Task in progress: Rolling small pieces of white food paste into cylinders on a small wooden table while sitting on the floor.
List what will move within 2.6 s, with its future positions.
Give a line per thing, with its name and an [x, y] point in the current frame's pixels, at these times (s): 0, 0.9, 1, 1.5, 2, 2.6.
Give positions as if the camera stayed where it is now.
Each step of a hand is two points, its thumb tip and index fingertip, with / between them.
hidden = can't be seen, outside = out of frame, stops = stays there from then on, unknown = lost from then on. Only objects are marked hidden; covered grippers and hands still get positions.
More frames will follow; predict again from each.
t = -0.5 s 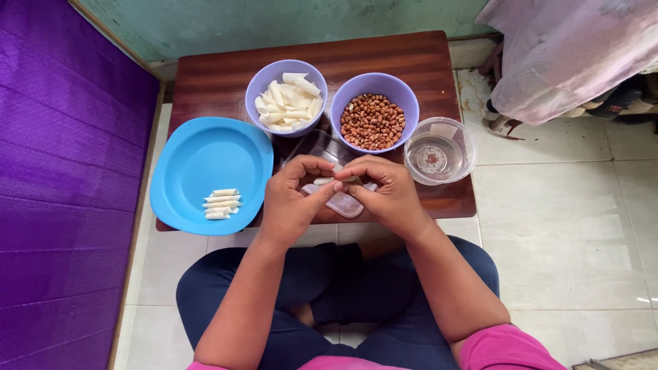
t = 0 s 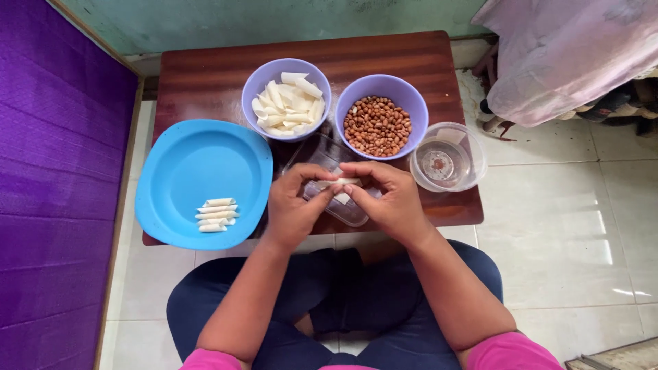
white pastry wrapper roll: [340, 184] [327, 186] stops
left hand: [343, 190]/[333, 182] [327, 192]/[313, 190] [327, 192]/[312, 191] [334, 196]/[322, 192] [331, 195]/[318, 180] [333, 198]/[320, 176]
right hand: [344, 188]/[340, 170] [339, 194]/[332, 178] [337, 198]/[337, 174] [333, 199]/[332, 185] stops

